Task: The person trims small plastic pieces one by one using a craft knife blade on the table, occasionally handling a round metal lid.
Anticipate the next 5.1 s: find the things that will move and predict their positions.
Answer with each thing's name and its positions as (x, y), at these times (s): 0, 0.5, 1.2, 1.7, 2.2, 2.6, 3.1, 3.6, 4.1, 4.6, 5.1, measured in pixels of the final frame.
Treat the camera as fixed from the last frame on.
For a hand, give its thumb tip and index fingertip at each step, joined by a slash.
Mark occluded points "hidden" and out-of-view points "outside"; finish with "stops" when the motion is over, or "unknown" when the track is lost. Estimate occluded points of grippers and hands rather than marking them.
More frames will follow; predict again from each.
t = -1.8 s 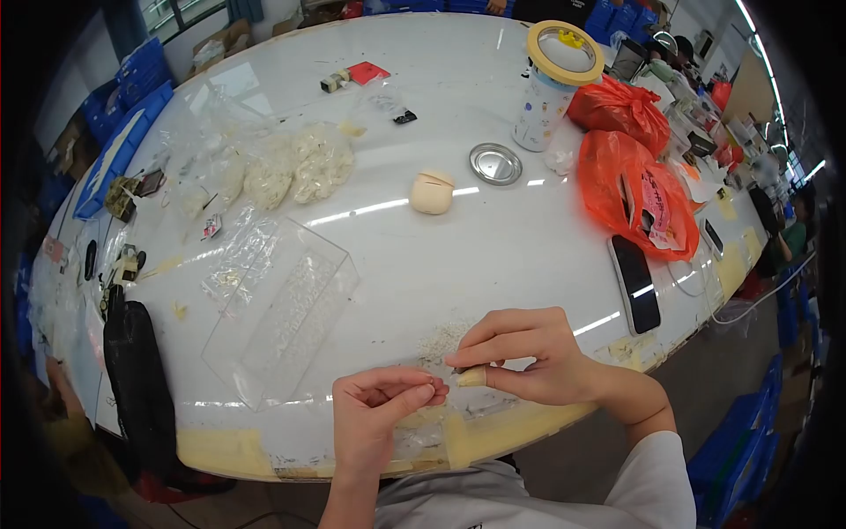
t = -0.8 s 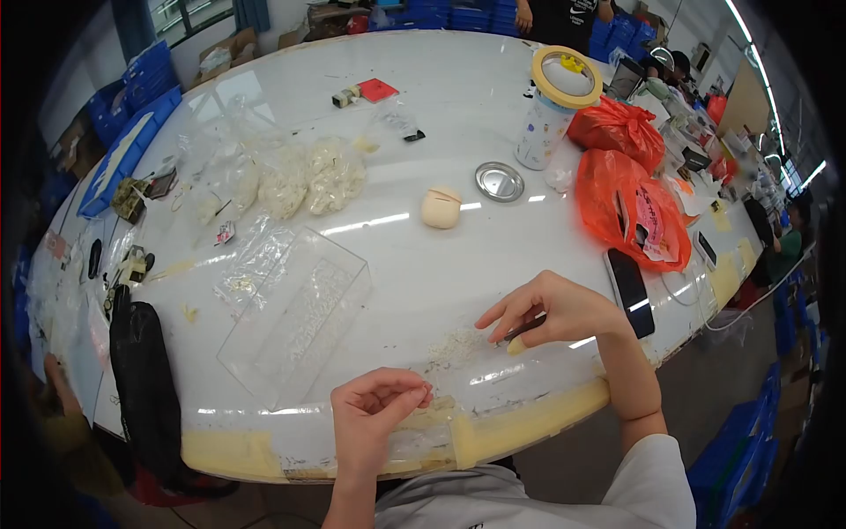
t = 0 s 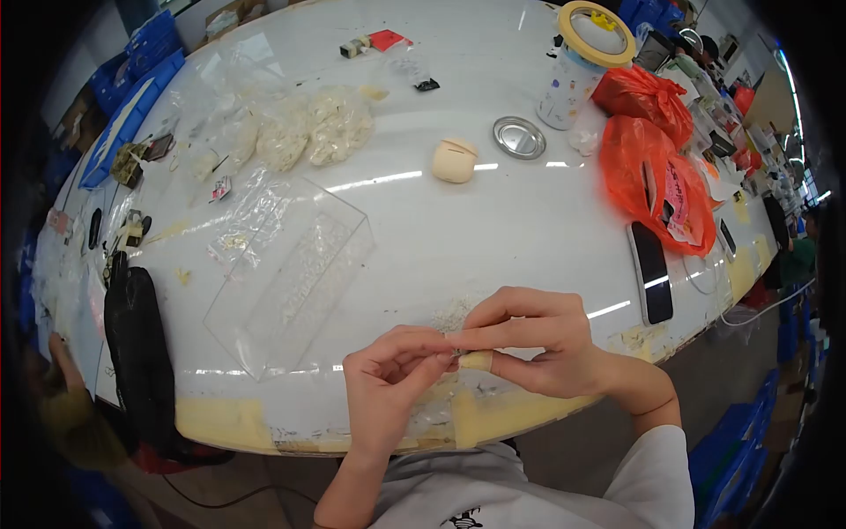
metal craft knife: (471, 352) (509, 323) (514, 333) (515, 337) (520, 345) (518, 330) (522, 324) (507, 321) (511, 326) (507, 329) (515, 328)
tiny white plastic piece: (455, 352) (458, 355) (469, 367) (471, 368) (453, 359) (439, 352) (424, 344) (453, 347) (460, 363) stops
left hand: (443, 353)/(445, 338) (448, 359)/(434, 330) (452, 370)/(402, 364) (454, 370)/(402, 370) (426, 356)/(438, 342) (428, 364)/(432, 353) (417, 349)/(417, 339) (438, 354)/(441, 339) (446, 363)/(393, 354) (442, 368)/(399, 361) (449, 363)/(398, 358)
right hand: (478, 354)/(453, 339) (491, 351)/(461, 333) (499, 368)/(467, 346) (498, 370)/(471, 349) (499, 380)/(479, 363) (491, 361)/(468, 345) (513, 332)/(508, 307) (484, 352)/(458, 334) (488, 360)/(459, 344) (492, 370)/(463, 352) (491, 367)/(462, 349)

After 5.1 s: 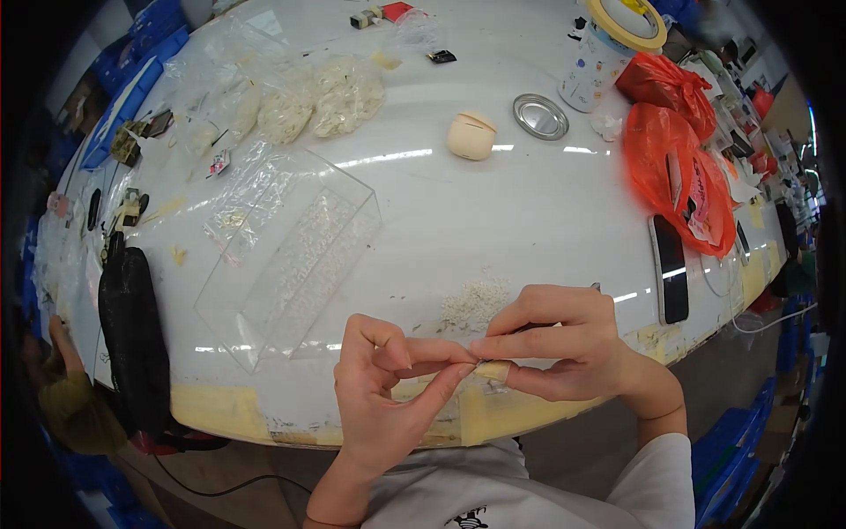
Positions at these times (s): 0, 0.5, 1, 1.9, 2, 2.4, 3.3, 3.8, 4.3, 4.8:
metal craft knife: (537, 325) (531, 334) (538, 329) (537, 335) (537, 334) (538, 332) (563, 309) (537, 337) stops
tiny white plastic piece: (476, 364) (472, 370) (466, 371) (466, 373) (466, 374) (466, 368) (456, 371) (463, 364) (478, 365) (480, 371)
right hand: (506, 366)/(478, 347) (500, 371)/(480, 354) (494, 372)/(473, 353) (493, 377)/(475, 359) (493, 375)/(474, 359) (495, 369)/(476, 353) (496, 347)/(473, 329) (495, 366)/(473, 349) (511, 363)/(481, 345) (510, 371)/(483, 350)

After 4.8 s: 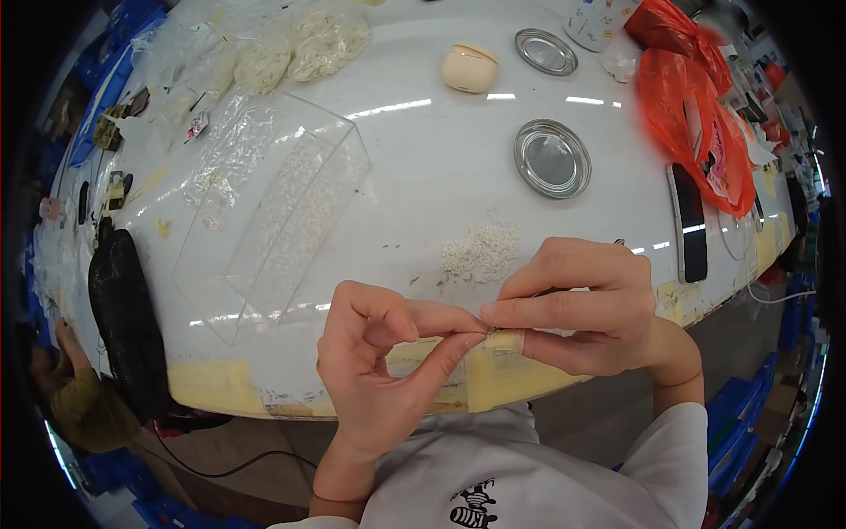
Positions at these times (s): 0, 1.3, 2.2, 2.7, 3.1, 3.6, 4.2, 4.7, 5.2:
metal craft knife: (550, 290) (550, 294) (514, 325) (543, 282) (637, 173) (601, 138) (618, 156) (631, 175) (616, 167)
round metal lid: (553, 159) (553, 159) (553, 159) (553, 159) (553, 159) (554, 164) (564, 182) (567, 206) (558, 204)
tiny white plastic piece: (488, 333) (489, 340) (488, 337) (392, 292) hidden hidden hidden hidden hidden
left hand: (467, 330)/(405, 326) (469, 332)/(410, 351) (470, 336)/(394, 321) (372, 301)/(352, 286) (213, 254)/(214, 237) (225, 240)/(218, 233) (476, 285)/(475, 255) (510, 278)/(490, 210) (537, 216)/(520, 162)
right hand: (523, 332)/(491, 307) (521, 337)/(494, 313) (529, 327)/(502, 310) (548, 289)/(526, 265) (612, 177)/(602, 139) (590, 142)/(587, 122) (598, 154)/(591, 129) (609, 170)/(601, 146) (599, 171)/(587, 139)

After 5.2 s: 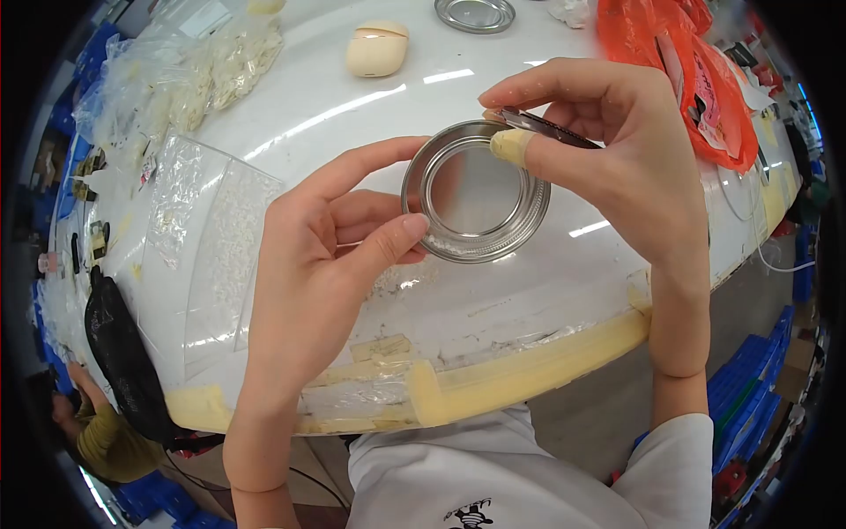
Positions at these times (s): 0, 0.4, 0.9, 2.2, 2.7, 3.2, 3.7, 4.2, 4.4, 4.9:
metal craft knife: (549, 128) (591, 95) (599, 90) (606, 93) (608, 110) (609, 142) (607, 115) (609, 77) (610, 76) (611, 70)
round metal lid: (476, 192) (496, 156) (502, 143) (499, 142) (497, 140) (499, 143) (500, 119) (519, 109) (523, 111) (528, 109)
left hand: (431, 217)/(415, 149) (454, 161)/(448, 120) (419, 152)/(420, 126) (453, 295)/(463, 287) (435, 282)/(442, 270) (407, 245)/(410, 232) (418, 223)/(420, 209) (467, 191)/(461, 179) (474, 186)/(465, 173) (507, 105)/(490, 98)
right hand: (523, 138)/(499, 99) (531, 121)/(510, 98) (531, 110)/(528, 96) (536, 112)/(523, 88) (545, 118)/(522, 90) (536, 129)/(510, 109) (542, 105)/(521, 81) (547, 83)/(549, 63) (552, 82)/(551, 63) (549, 84)/(548, 71)

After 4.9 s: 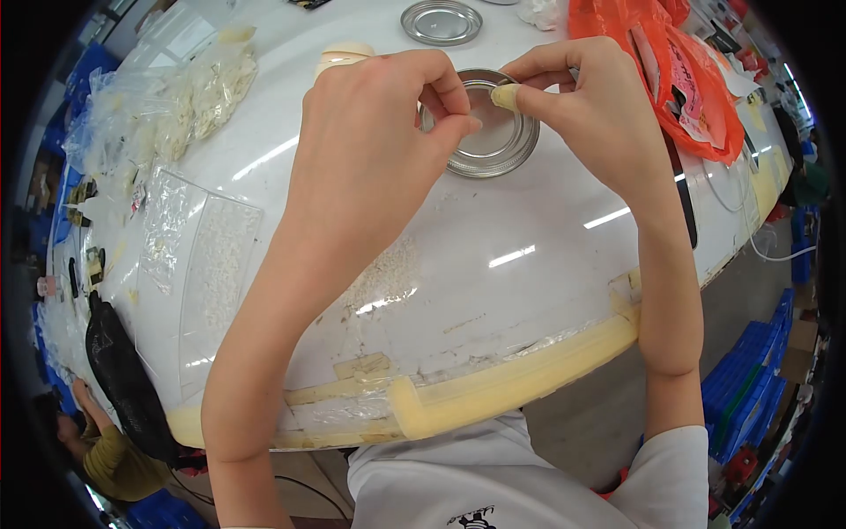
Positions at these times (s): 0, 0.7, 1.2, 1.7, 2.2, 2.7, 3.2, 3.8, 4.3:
metal craft knife: (575, 73) (600, 62) (506, 31) (444, 21) (356, 194) (334, 304) (348, 224) (386, 220) (354, 337)
round metal lid: (484, 124) (495, 96) (685, 281) outside hidden hidden hidden hidden hidden
tiny white plastic piece: hidden hidden hidden hidden hidden hidden hidden (405, 343) (331, 362)
left hand: (465, 122)/(447, 116) (452, 113)/(427, 72) (331, 336)/(315, 278) (284, 462)/(279, 461) (344, 417)/(322, 346) (388, 389)/(387, 333) (348, 349)/(338, 341) (394, 334)/(384, 324) (310, 362)/(336, 345)
right hand: (510, 95)/(510, 80) (528, 76)/(525, 65) (678, 186)/(660, 155) outside (213, 27)/(232, 33) (244, 297)/(230, 269) (340, 247)/(326, 230) (396, 262)/(351, 213) (390, 344)/(333, 319)

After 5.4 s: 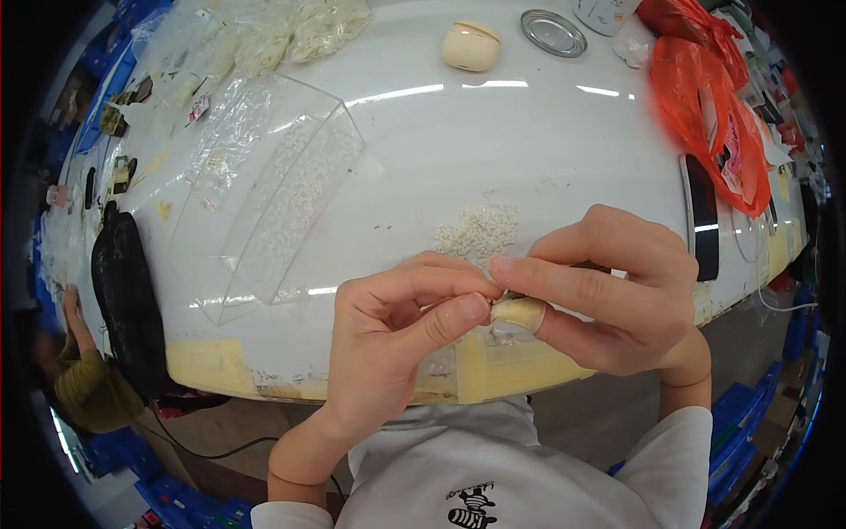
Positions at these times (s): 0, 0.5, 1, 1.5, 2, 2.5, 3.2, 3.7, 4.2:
metal craft knife: (512, 295) (516, 300) (516, 304) (529, 313) (524, 301) (520, 306) (530, 301) (569, 260) (586, 239)
right hand: (542, 298)/(503, 261) (540, 307)/(508, 266) (536, 310)/(505, 269) (538, 330)/(517, 278) (544, 306)/(515, 267) (545, 314)/(512, 272) (544, 307)/(519, 263) (565, 272)/(552, 222) (569, 255)/(567, 199)

